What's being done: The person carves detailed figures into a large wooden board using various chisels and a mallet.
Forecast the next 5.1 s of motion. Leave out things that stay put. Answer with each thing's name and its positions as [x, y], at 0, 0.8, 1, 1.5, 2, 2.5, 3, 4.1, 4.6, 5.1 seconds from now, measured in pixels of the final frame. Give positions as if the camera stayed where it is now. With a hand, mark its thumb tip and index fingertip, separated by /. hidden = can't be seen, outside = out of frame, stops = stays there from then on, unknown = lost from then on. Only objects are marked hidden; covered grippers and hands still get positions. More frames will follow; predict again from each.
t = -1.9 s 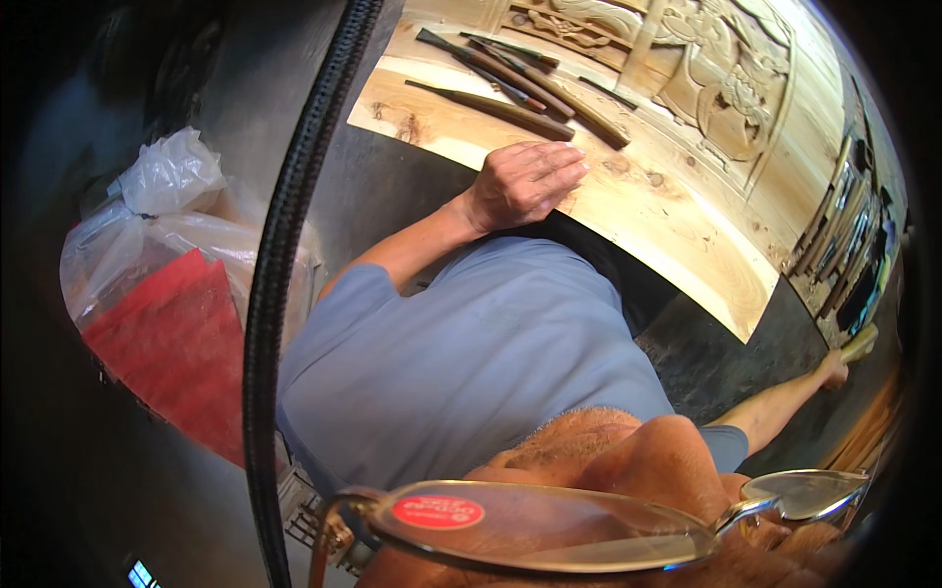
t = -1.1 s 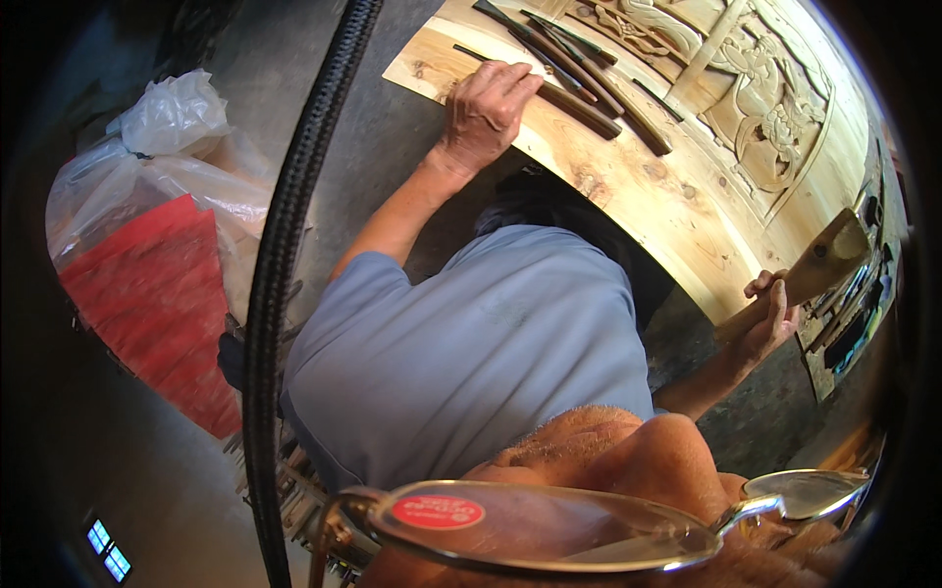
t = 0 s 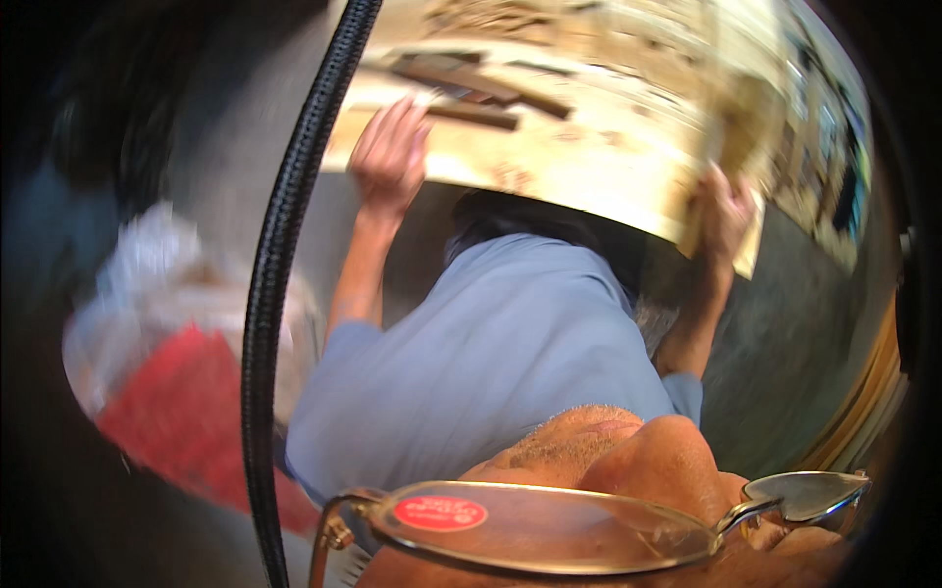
wooden club mallet: [727, 159] [683, 127] stops
left hand: [425, 124]/[427, 106] [587, 144]/[603, 128] [600, 175]/[619, 152] [613, 181]/[634, 157] [607, 175]/[628, 156] [608, 171]/[628, 156] [610, 172]/[629, 157] [620, 172]/[637, 157] [627, 170]/[637, 158] [634, 173]/[643, 159]
right hand: [712, 166]/[712, 176] [659, 143]/[688, 132] [656, 147]/[687, 137] [805, 165]/[806, 164] [825, 151]/[819, 155] [814, 129]/[811, 131] [764, 103]/[766, 109] [817, 148]/[817, 152] [823, 120]/[828, 122] [830, 119]/[835, 120]

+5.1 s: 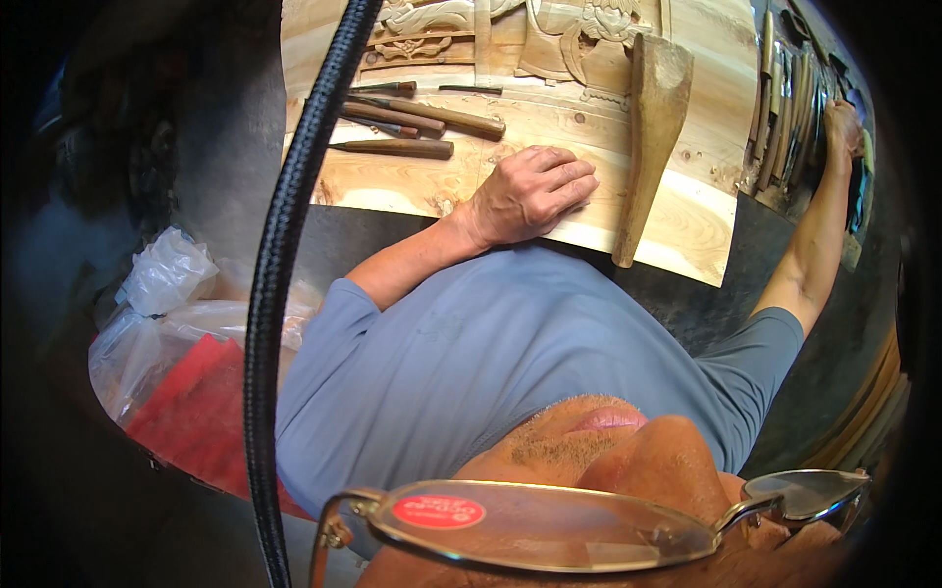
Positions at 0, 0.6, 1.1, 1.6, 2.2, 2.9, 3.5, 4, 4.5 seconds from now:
wooden club mallet: [652, 143] [652, 143] [652, 143] [652, 143] [649, 131] [728, 243] [716, 227] [742, 198] [741, 207]
slim dark carving chisel: hidden hidden hidden [675, 114] [536, 47] [565, 47] [565, 50] hidden hidden
left hand: [586, 197]/[595, 182] [577, 198]/[588, 184] [576, 199]/[586, 183] [594, 173]/[634, 164] [567, 60]/[568, 54] [593, 60]/[594, 49] [595, 60]/[597, 52] [603, 61]/[607, 49] [614, 61]/[630, 51]
right hand: [829, 95]/[834, 96] [819, 91]/[825, 93] [815, 95]/[829, 107] [690, 177]/[696, 172] [623, 148]/[688, 119] [737, 251]/[714, 183] [717, 225]/[696, 175] [716, 174]/[721, 167] [722, 101]/[738, 66]

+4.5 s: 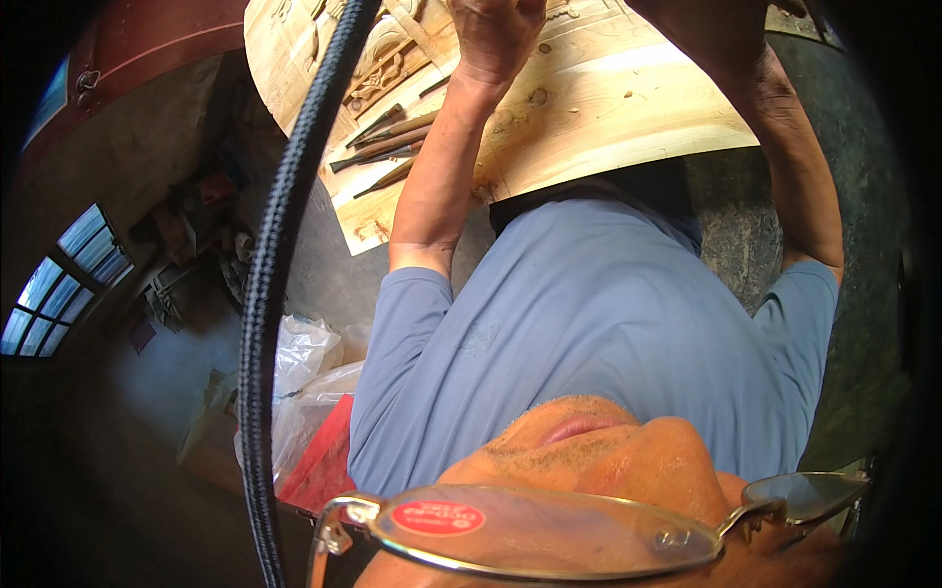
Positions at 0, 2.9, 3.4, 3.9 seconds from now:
wooden club mallet: [721, 18] hidden hidden outside
left hand: outside [512, 0]/outside outside [515, 19]/[514, 18]

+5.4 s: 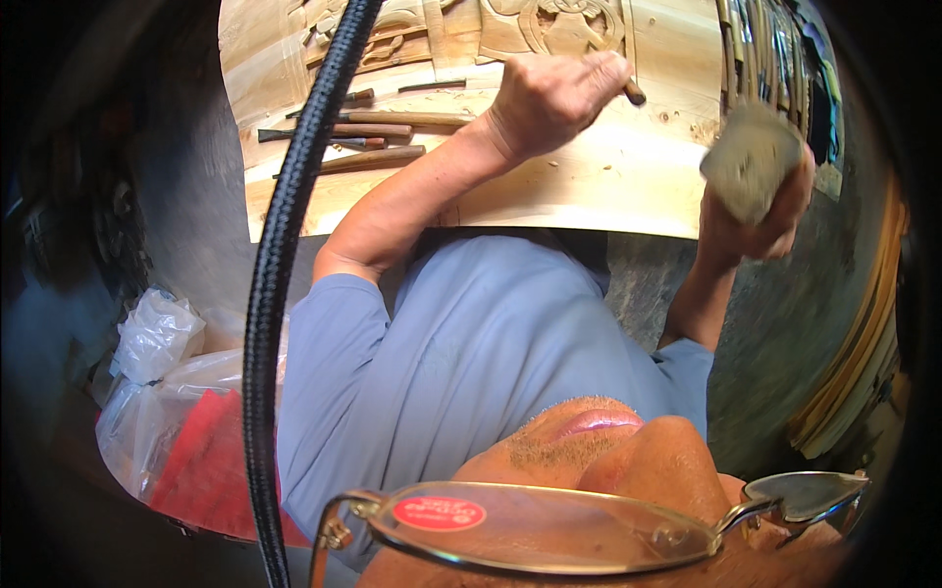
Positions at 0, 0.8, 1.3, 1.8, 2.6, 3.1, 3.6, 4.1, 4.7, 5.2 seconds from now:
wooden club mallet: [751, 169] [622, 73] [582, 55] [574, 43] [577, 41] [615, 54] [648, 69] [676, 83] [684, 154] [680, 148]
slim dark carving chisel: [620, 78] hidden hidden hidden hidden hidden hidden hidden hidden [487, 15]
left hand: [616, 81]/[622, 67] [541, 43]/[557, 31] [559, 45]/[569, 30] [540, 43]/[551, 28] [561, 34]/[566, 23] [557, 42]/[566, 30] [552, 41]/[571, 29] [570, 45]/[570, 28] [477, 20]/[475, 2] [492, 32]/[492, 6]
right hand: [721, 146]/[804, 155] [663, 56]/[669, 18] [654, 53]/[658, 17] [678, 46]/[687, 11] [673, 46]/[678, 4] [679, 40]/outside unknown

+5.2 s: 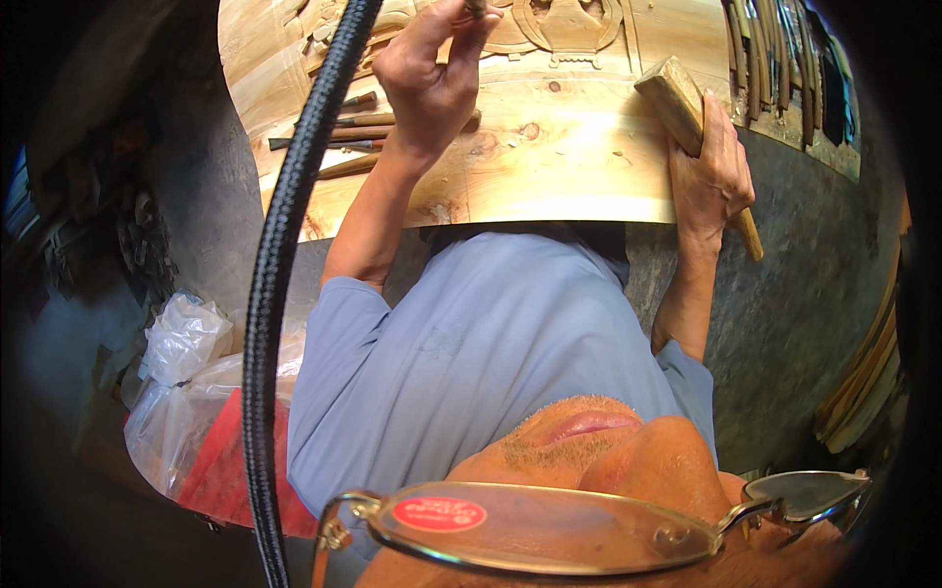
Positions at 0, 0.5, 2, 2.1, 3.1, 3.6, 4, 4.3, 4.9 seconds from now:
wooden club mallet: [695, 135] [667, 138] [696, 183] stops
slim dark carving chisel: [475, 7] [594, 157] hidden hidden hidden hidden hidden hidden hidden
left hand: [483, 25]/outside [558, 154]/[599, 139] [564, 181]/[578, 174] [565, 182]/[579, 175] [569, 184]/[584, 178] [571, 183]/[586, 178] [567, 189]/[587, 178] [568, 191]/[585, 179] [569, 222]/[578, 209]
right hand: [680, 124]/[706, 91] [644, 131]/[681, 89] [786, 75]/[793, 86] [788, 77]/[795, 88] [737, 71]/[748, 80] [724, 70]/[741, 87] [761, 70]/[765, 76] [782, 95]/[785, 94] [810, 135]/[814, 139]

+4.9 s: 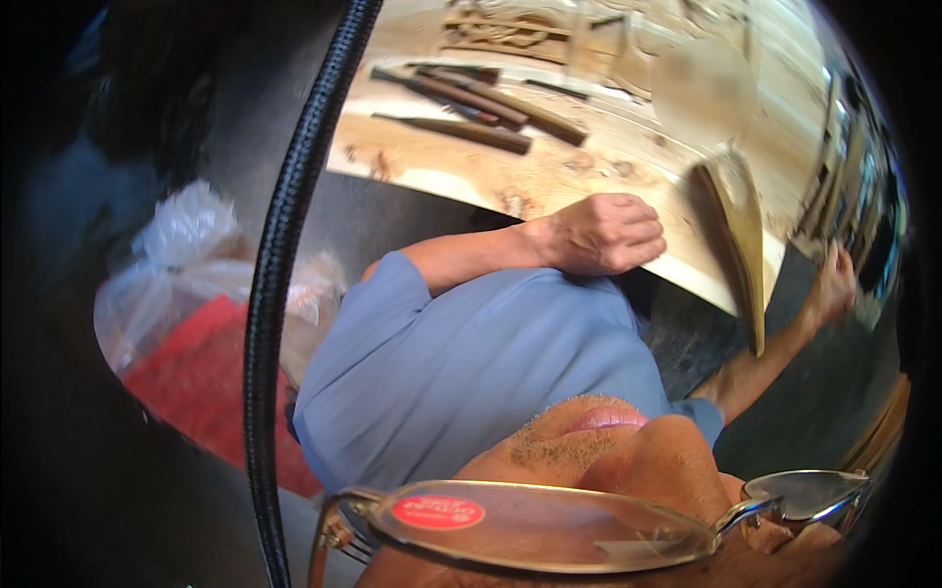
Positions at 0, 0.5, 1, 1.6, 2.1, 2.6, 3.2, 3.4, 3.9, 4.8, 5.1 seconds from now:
left hand: [645, 249]/[656, 241] [588, 191]/[593, 180] [570, 161]/[569, 139] [565, 152]/[569, 133] [465, 154]/[473, 138] [439, 143]/[447, 124] [427, 136]/[438, 113] [422, 141]/[431, 122] [530, 189]/[535, 172] [555, 216]/[565, 204] [556, 216]/[565, 204]
right hand: [834, 242]/[836, 246] [842, 257]/[839, 264] [856, 270]/[851, 281] [854, 266]/[846, 277] [848, 265]/[844, 274] [849, 268]/[842, 276] [849, 269]/[846, 272] [845, 267]/[843, 270] [845, 261]/[846, 262] [806, 196]/[814, 212] [807, 198]/[812, 215]

